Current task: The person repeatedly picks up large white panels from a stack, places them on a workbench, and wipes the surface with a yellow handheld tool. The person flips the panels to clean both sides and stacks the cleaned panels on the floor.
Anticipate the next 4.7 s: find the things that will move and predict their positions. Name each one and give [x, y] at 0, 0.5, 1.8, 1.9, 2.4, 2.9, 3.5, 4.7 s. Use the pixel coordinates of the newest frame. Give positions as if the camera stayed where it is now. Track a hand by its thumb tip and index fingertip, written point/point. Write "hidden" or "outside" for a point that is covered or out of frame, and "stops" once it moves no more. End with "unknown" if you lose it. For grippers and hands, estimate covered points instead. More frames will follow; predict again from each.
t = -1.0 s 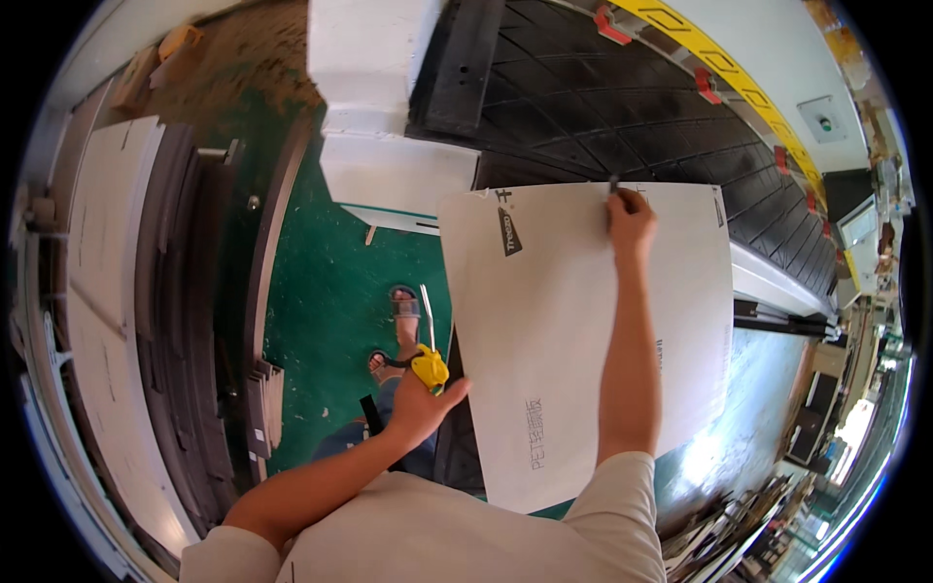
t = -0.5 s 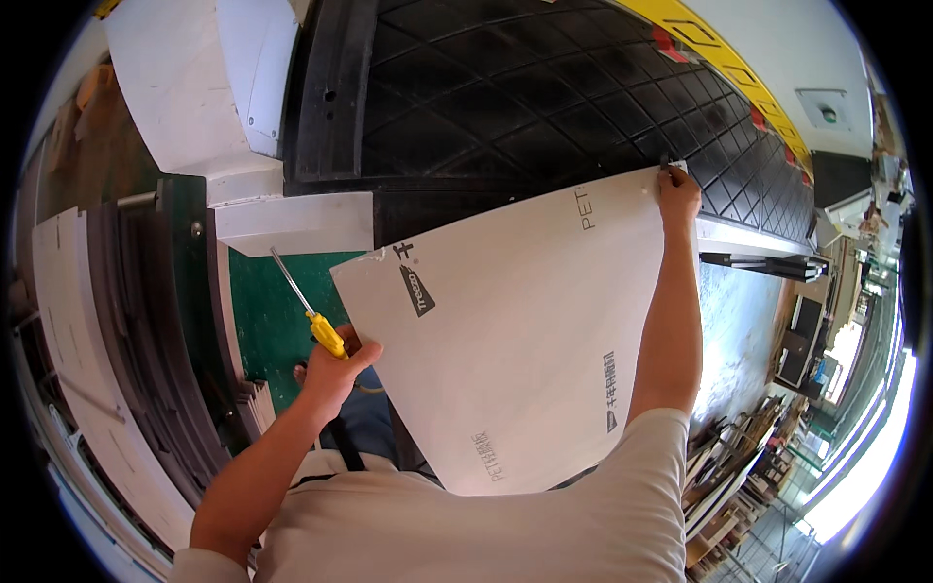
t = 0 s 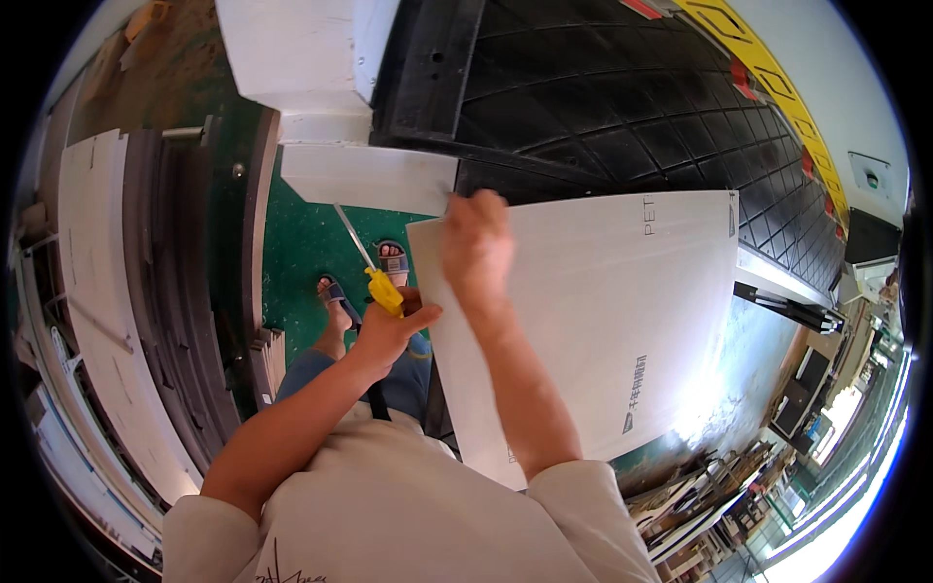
large white PET panel: [583, 321] [578, 334] [573, 328] [575, 330] [572, 329] [554, 322] [545, 324] [546, 390]
yellow air blow gun with hose: [385, 291] [402, 315] [403, 319] [404, 319] [404, 327] [407, 344] [399, 348] hidden
small metal scraper blade: [448, 194] hidden [576, 203] [569, 204] [410, 211] [412, 289] [425, 321] [437, 355]
left hand: [435, 313]/[431, 301] [446, 332]/[443, 326] [446, 332]/[437, 342] [445, 331]/[435, 343] [447, 345]/[438, 337] [453, 363]/[438, 349] [438, 363]/[422, 348] [444, 246]/[430, 247]
right hand: [464, 211]/[461, 208] [532, 208]/[533, 204] [573, 205]/[574, 205] [547, 208]/[549, 205] [431, 223]/[425, 216] [446, 287]/[426, 281] [459, 323]/[439, 315] [465, 363]/[453, 363]

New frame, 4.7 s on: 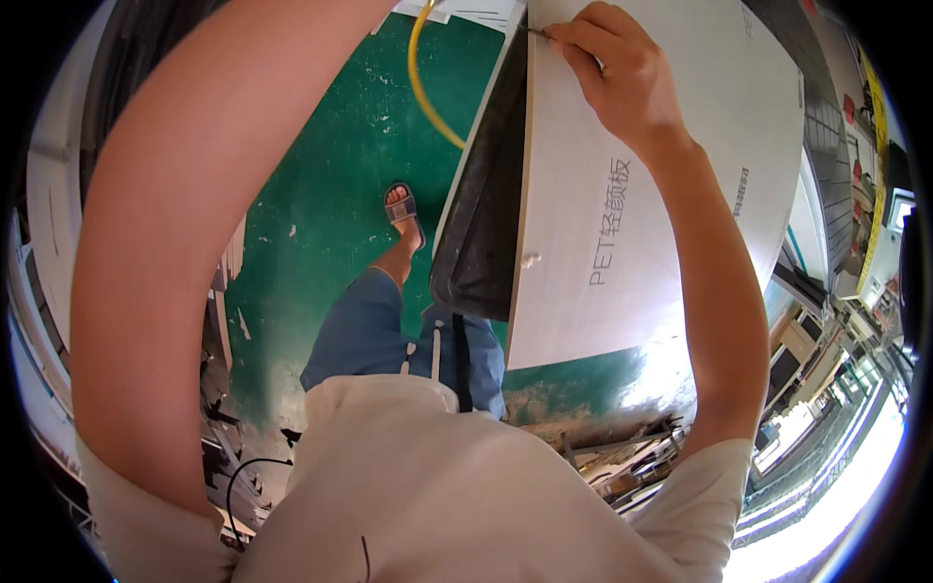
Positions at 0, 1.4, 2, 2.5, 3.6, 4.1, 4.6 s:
large white PET panel: [641, 189] [656, 216] [649, 251] [643, 274] [701, 206] [696, 222] [695, 187]
yellow air blow gun with hose: hidden [513, 38] [486, 219] [467, 230] hidden hidden hidden
small metal scraper blade: [536, 32] [487, 354] [564, 363] [618, 367] [718, 328] hidden hidden
left hand: outside [531, 85]/[476, 61] [501, 279]/[461, 261] [510, 281]/[468, 260] [456, 284]/[404, 313] [482, 320]/[481, 328] [457, 314]/[468, 326]
right hand: [577, 58]/[563, 46] [511, 360]/[489, 349] [500, 350]/[486, 362] [633, 349]/[624, 354] [733, 314]/[722, 324] [591, 357]/[587, 361] [731, 315]/[720, 325]

